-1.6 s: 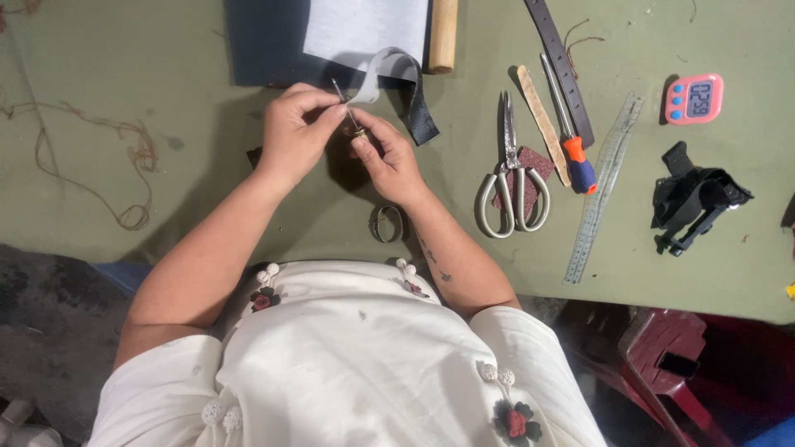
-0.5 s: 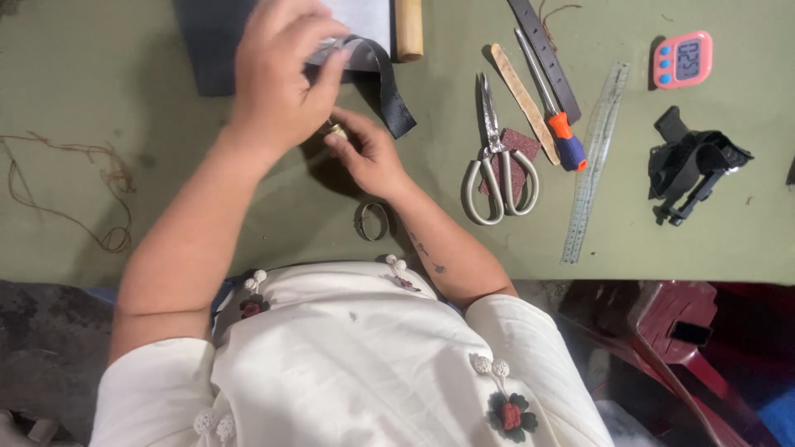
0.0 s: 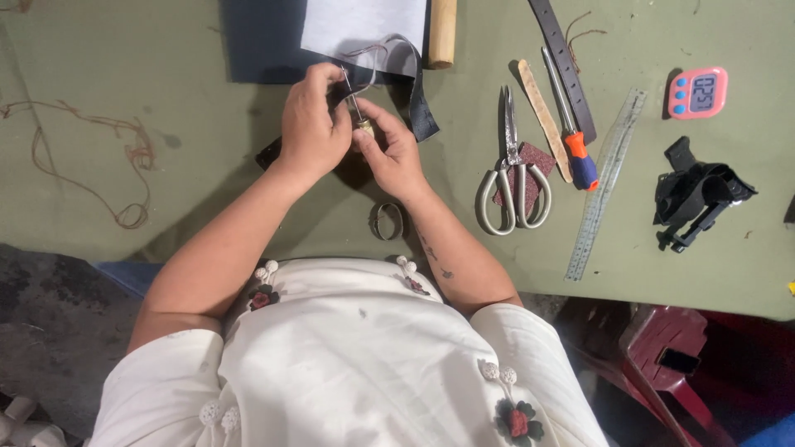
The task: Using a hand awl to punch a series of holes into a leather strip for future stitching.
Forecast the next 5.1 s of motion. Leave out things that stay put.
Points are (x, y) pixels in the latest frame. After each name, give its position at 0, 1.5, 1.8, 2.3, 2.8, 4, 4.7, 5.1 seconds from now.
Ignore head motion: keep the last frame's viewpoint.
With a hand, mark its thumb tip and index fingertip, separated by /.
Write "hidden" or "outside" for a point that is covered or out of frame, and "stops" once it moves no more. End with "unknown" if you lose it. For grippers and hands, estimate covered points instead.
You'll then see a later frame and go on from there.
wooden-handled awl: (363, 127) (354, 126) (355, 126) (356, 136) (362, 136) (391, 138) (468, 117) (387, 127)
black leather strip with grey backing: (376, 60) (362, 63) (358, 63) (354, 65) (355, 63) (321, 46) (309, 40) (333, 40)
reddish-brown stitching thread: (358, 52) (361, 51) (358, 50) (350, 55) (350, 52) (325, 78) (343, 118) (347, 117)
left hand: (338, 104)/(341, 77) (329, 83)/(326, 89) (325, 77)/(322, 84) (322, 77)/(321, 84) (320, 80)/(320, 87) (279, 54)/(278, 58) (266, 47)/(264, 51) (310, 71)/(308, 73)
right hand: (358, 131)/(357, 100) (348, 135)/(350, 105) (350, 136)/(352, 106) (355, 138)/(345, 120) (358, 142)/(353, 121) (390, 147)/(383, 129) (445, 120)/(450, 93) (364, 136)/(368, 115)

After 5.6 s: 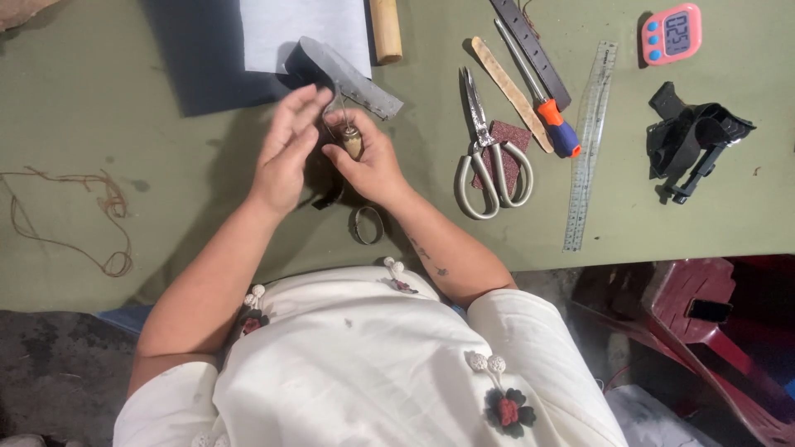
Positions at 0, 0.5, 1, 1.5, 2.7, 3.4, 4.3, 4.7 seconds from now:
wooden-handled awl: (350, 135) (354, 152) (406, 110) (420, 94) (328, 139) (328, 138) (332, 142) (335, 133)
black leather strip with grey backing: (317, 65) (280, 121) (240, 110) (276, 105) (289, 98) (299, 97) (316, 105) (286, 110)
reddish-brown stitching thread: (292, 132) (312, 127) (286, 161) (297, 159) hidden hidden hidden (257, 140)
left hand: (309, 126)/(313, 89) (283, 88)/(273, 94) (112, 141)/(104, 99) (284, 109)/(285, 81) (292, 93)/(297, 90) (297, 92)/(295, 98) (308, 101)/(314, 115) (250, 123)/(255, 124)
right hand: (325, 147)/(330, 121) (331, 173)/(333, 156) (379, 121)/(381, 98) (394, 98)/(399, 75) (324, 149)/(315, 109) (324, 148)/(315, 111) (326, 148)/(321, 111) (331, 140)/(328, 108)

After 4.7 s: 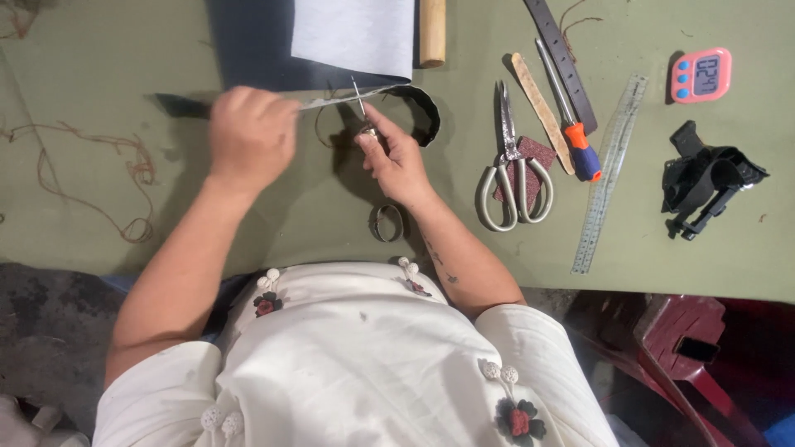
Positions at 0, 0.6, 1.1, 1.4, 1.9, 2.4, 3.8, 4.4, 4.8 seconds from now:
wooden-handled awl: (369, 130) (370, 133) (369, 134) (366, 134) (391, 123) (387, 123) (360, 128) (356, 134) (362, 138)
black leather strip with grey backing: (325, 102) (337, 103) (349, 100) (330, 113) (350, 99) (347, 108) (315, 90) (327, 94) (327, 91)
reddish-brown stitching thread: (319, 127) (328, 95) (367, 83) (355, 73) (330, 103) (233, 109) stops
left hand: (289, 110)/(295, 111) (329, 99)/(333, 82) (340, 87)/(347, 89) (335, 62)/(339, 68) (271, 128)/(276, 124) (62, 139)/(61, 129) (336, 99)/(338, 74) (333, 90)/(330, 99) (328, 85)/(328, 98)
right hand: (364, 137)/(365, 105) (363, 139)/(364, 106) (363, 138)/(361, 107) (359, 141)/(357, 109) (385, 125)/(385, 95) (380, 125)/(387, 96) (348, 133)/(350, 103) (347, 140)/(347, 108) (353, 148)/(355, 115)

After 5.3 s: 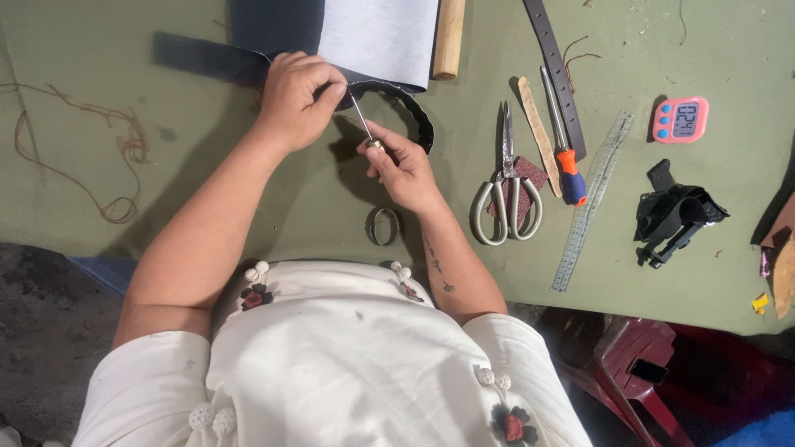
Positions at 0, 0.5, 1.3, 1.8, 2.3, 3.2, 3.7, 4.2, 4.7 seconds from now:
wooden-handled awl: (375, 145) (374, 140) (406, 128) (422, 135) (401, 139) (466, 146) (422, 145) (372, 144) (372, 145)
black leather strip with grey backing: (338, 84) (339, 94) (335, 94) (292, 60) (375, 93) (388, 92) (374, 78) (364, 94) (367, 99)
reddish-brown stitching thread: hidden hidden hidden (377, 22) (377, 45) (329, 19) (346, 21) stops
left hand: (342, 84)/(341, 96) (342, 85)/(340, 102) (331, 89)/(333, 99) (277, 48)/(267, 28) (379, 104)/(388, 79) (347, 95)/(346, 94) (342, 101)/(348, 101) (343, 103)/(348, 96) (341, 102)/(353, 95)
right hand: (370, 150)/(365, 123) (374, 147)/(367, 122) (408, 131)/(404, 104) (420, 120)/(426, 92) (380, 144)/(380, 125) (487, 102)/(481, 84) (411, 135)/(406, 100) (371, 155)/(364, 120) (371, 156)/(363, 121)

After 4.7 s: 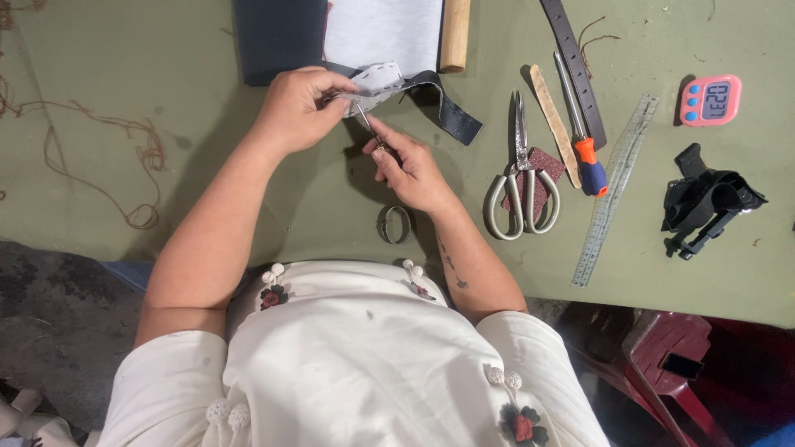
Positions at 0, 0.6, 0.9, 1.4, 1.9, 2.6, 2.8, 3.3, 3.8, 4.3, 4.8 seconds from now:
wooden-handled awl: (379, 142) (379, 141) (377, 137) (376, 136) (374, 136) (382, 140) (387, 135) (405, 128) (486, 114) (438, 124) (370, 138)
black leather strip with grey backing: (373, 96) (373, 96) (374, 95) (378, 92) (379, 90) (322, 57) (322, 57) (329, 64) (358, 111) (354, 99) (359, 103)
left hand: (346, 100)/(357, 93) (352, 102)/(357, 96) (353, 94)/(352, 99) (353, 93)/(355, 102) (357, 95)/(357, 106) (260, 55)/(259, 34) (246, 58)/(235, 53) (300, 81)/(294, 82) (320, 105)/(335, 98) (331, 87)/(342, 91) (336, 93)/(350, 92)
right hand: (378, 153)/(369, 118) (378, 150)/(369, 117) (375, 149)/(369, 116) (374, 148)/(371, 113) (373, 151)/(371, 118) (377, 145)/(375, 111) (379, 142)/(380, 108) (394, 129)/(396, 100) (469, 108)/(471, 88) (443, 124)/(446, 88) (367, 147)/(359, 114)

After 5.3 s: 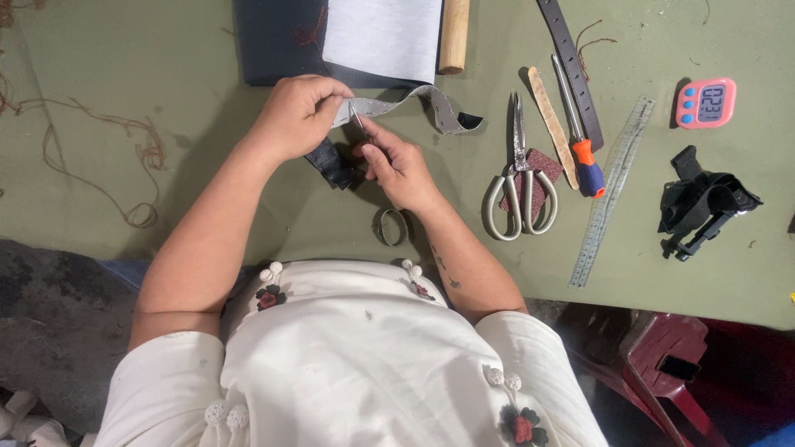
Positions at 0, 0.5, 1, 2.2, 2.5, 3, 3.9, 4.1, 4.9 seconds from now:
black leather strip with grey backing: (360, 107) (376, 106) (381, 110) (361, 107) (362, 107) (360, 110) (368, 110) stops
reddish-brown stitching thread: (311, 31) (311, 31) (311, 31) (323, 47) (321, 42) (326, 27) (332, 58) stops
left hand: (337, 98)/(351, 98) (351, 98)/(349, 100) (364, 110)/(361, 107) (355, 90)/(359, 101) (355, 91)/(350, 96) (371, 73)/(376, 84) (354, 122)/(354, 101) (359, 120)/(358, 104) (346, 100)/(346, 106)

